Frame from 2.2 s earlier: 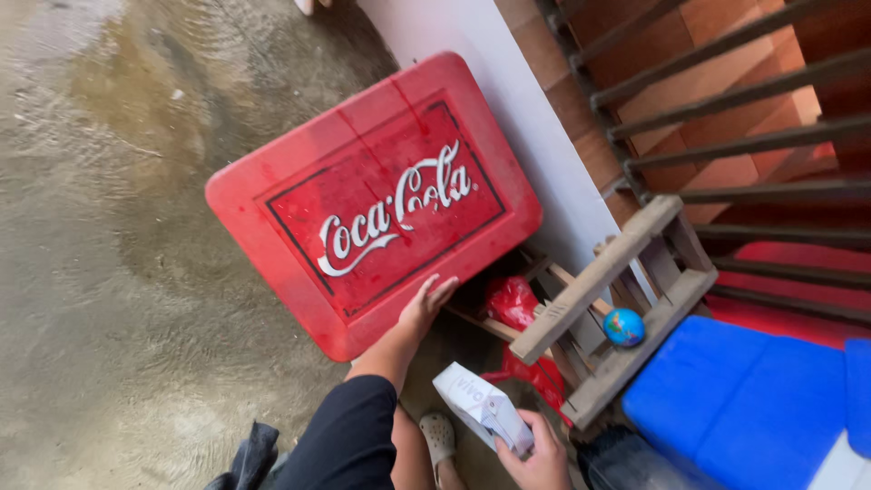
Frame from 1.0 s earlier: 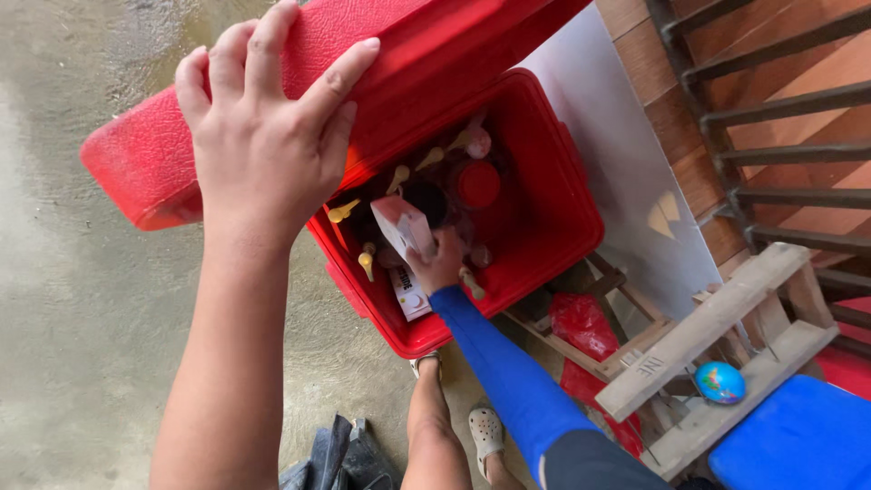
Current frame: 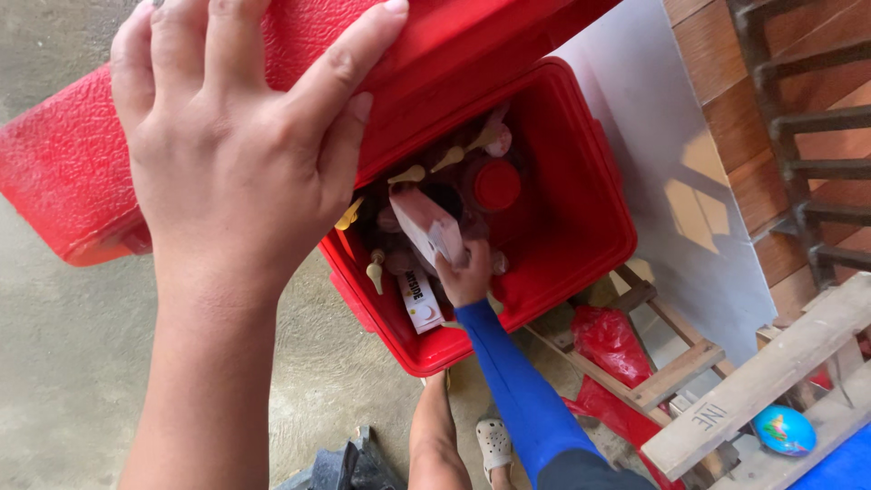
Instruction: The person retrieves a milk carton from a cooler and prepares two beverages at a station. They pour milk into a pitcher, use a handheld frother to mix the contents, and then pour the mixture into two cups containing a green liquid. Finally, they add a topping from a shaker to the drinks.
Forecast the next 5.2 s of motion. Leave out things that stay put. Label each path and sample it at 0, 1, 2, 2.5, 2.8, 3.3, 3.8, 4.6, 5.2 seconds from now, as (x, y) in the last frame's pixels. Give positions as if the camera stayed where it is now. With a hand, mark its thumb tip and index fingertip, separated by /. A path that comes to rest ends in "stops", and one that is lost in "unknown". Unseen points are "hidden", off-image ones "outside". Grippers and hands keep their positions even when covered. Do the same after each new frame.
red Coca-Cola cooler lid: (340, 75) (373, 91) (419, 300) stops
small white carton: (427, 226) (527, 234) hidden hidden hidden hidden hidden hidden hidden
left hand: (315, 117)/(355, 36) (388, 132)/(412, 69) (497, 445)/(493, 423) outside outside outside unknown
right hand: (442, 255)/(463, 246) (516, 237)/(535, 245) (534, 379)/(526, 386) outside outside outside outside outside/(576, 468) outside

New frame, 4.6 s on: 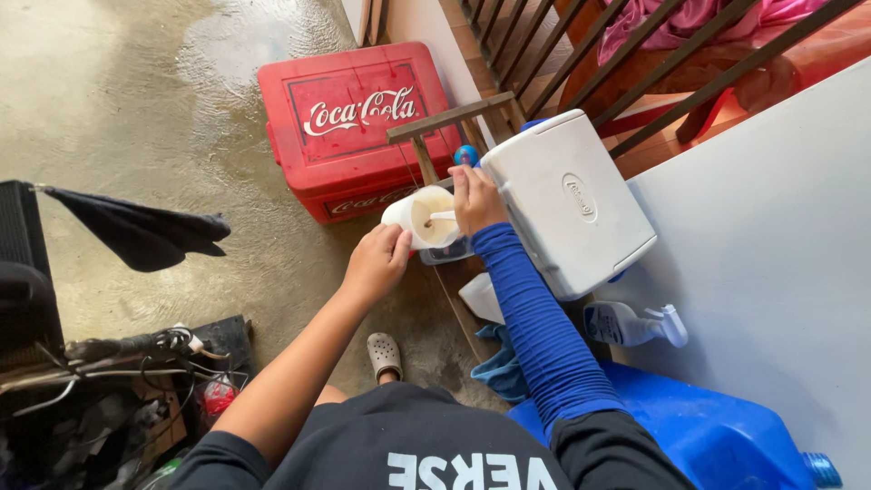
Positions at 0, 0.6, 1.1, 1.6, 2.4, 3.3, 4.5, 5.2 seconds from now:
translucent measuring pitcher: (425, 218) (424, 224) (278, 325) outside outside outside stops
left hand: (407, 237)/(400, 246) (406, 240)/(398, 249) (278, 349)/(288, 345) outside outside unknown
right hand: (459, 173)/(454, 172) (467, 171)/(462, 169) (298, 270)/(296, 232) outside outside unknown

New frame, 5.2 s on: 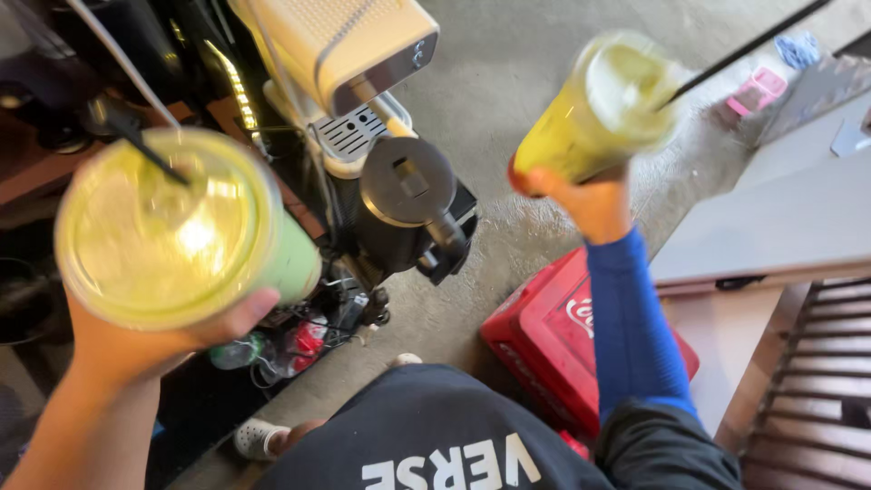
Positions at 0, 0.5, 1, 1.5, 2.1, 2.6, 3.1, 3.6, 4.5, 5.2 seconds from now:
lidded cup of green drink: (184, 234) (237, 377) (237, 407) (183, 382) (214, 352) (293, 303) (301, 315) (203, 342) outside outside
lidded cup of green drink with red bottom: (596, 112) (471, 186) (462, 184) stops
black electric kettle: (406, 204) (406, 204) (406, 204) (406, 204) (481, 193) (563, 288) (588, 331) (614, 336) stops
left hand: (257, 303)/(163, 171) (306, 375)/(198, 352) (307, 400)/(196, 385) (258, 386)/(153, 354) (268, 386)/(203, 318) (340, 344)/(277, 271) (350, 344)/(275, 285) (272, 355)/(171, 308) outside outside
right hand: (536, 177)/(559, 131) (450, 213)/(456, 192) (444, 219)/(462, 186) (528, 250)/(496, 259) (622, 234)/(557, 254) (623, 338)/(598, 347) (585, 329)/(587, 336) unknown

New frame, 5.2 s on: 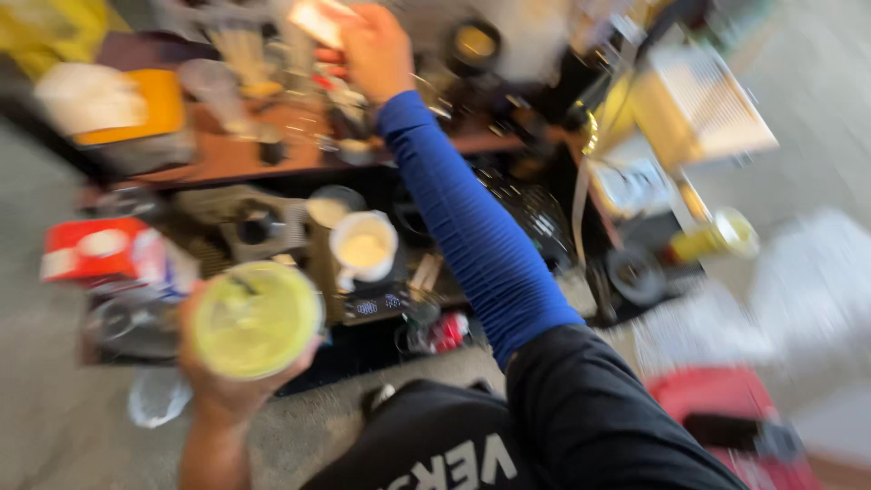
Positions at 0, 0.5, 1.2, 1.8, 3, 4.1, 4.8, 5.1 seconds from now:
lidded cup of green drink: (256, 321) (506, 248) (642, 213) (644, 245) stops
round black kettle base: (636, 274) (636, 274) (620, 307) (602, 350) hidden hidden hidden hidden
folded reddish banknotes: (321, 20) hidden hidden hidden hidden (428, 198) stops
left hand: (318, 347)/(233, 284) (555, 294)/(520, 212) (674, 231)/(650, 193) (662, 292)/(625, 241) outside outside/(282, 489) outside outside
right hand: (343, 29)/(339, 19) (624, 304)/(617, 316) (602, 345)/(599, 352) (589, 392)/(588, 390) (465, 280)/(468, 277) (316, 375)/(308, 352) outside outside

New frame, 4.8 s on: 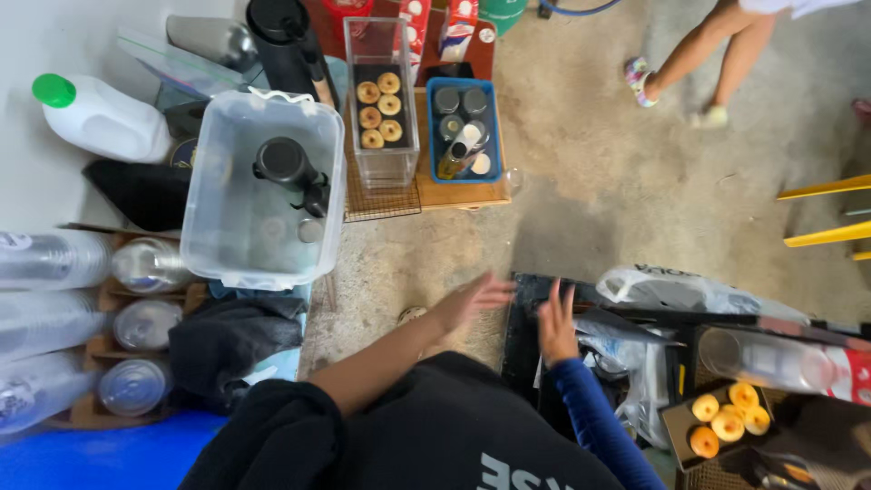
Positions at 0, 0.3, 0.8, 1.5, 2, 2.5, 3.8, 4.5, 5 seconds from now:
red, white and blue milk carton: (841, 373) (841, 373) (841, 373) (841, 373) (870, 362) outside outside outside outside
left hand: (485, 278)/(493, 285) (413, 355)/(390, 357) (451, 257)/(442, 253) (845, 351)/outside (825, 323)/outside outside outside outside outside
right hand: (545, 303)/(548, 281) (510, 325)/(511, 321) (503, 207)/(493, 204) outside outside outside outside outside outside

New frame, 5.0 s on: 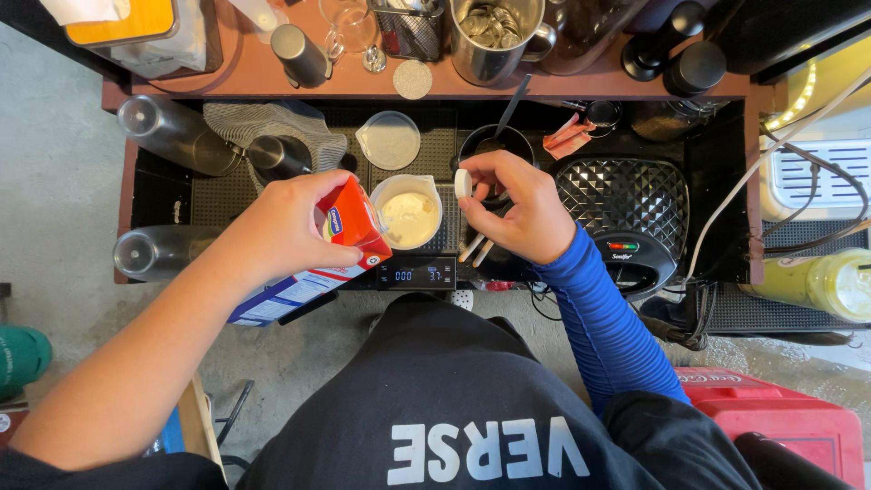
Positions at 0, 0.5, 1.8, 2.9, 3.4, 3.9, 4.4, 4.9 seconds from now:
red, white and blue milk carton: (320, 249) (322, 252) (300, 244) (48, 171) (99, 197) (73, 207) stops
white screw cap: (463, 184) (465, 186) (362, 208) (59, 163) (105, 192) (66, 194) (66, 194) hidden
black tray of mini donuts: (240, 252) (240, 252) (240, 252) (240, 252) (324, 262) (347, 271) (345, 295) (194, 433)
left hand: (354, 260)/(356, 195) (357, 261)/(357, 194) (328, 262)/(323, 161) (119, 212)/(69, 119) (143, 229)/(117, 151) (100, 255)/(64, 231) (299, 315)/(328, 307) outside/(186, 481)
right hand: (464, 202)/(465, 165) (466, 203)/(466, 165) (389, 224)/(368, 183) (177, 224)/(216, 222) (354, 291)/(359, 279) (376, 301)/(381, 284) (384, 327)/(381, 319) (230, 433)/(222, 429)

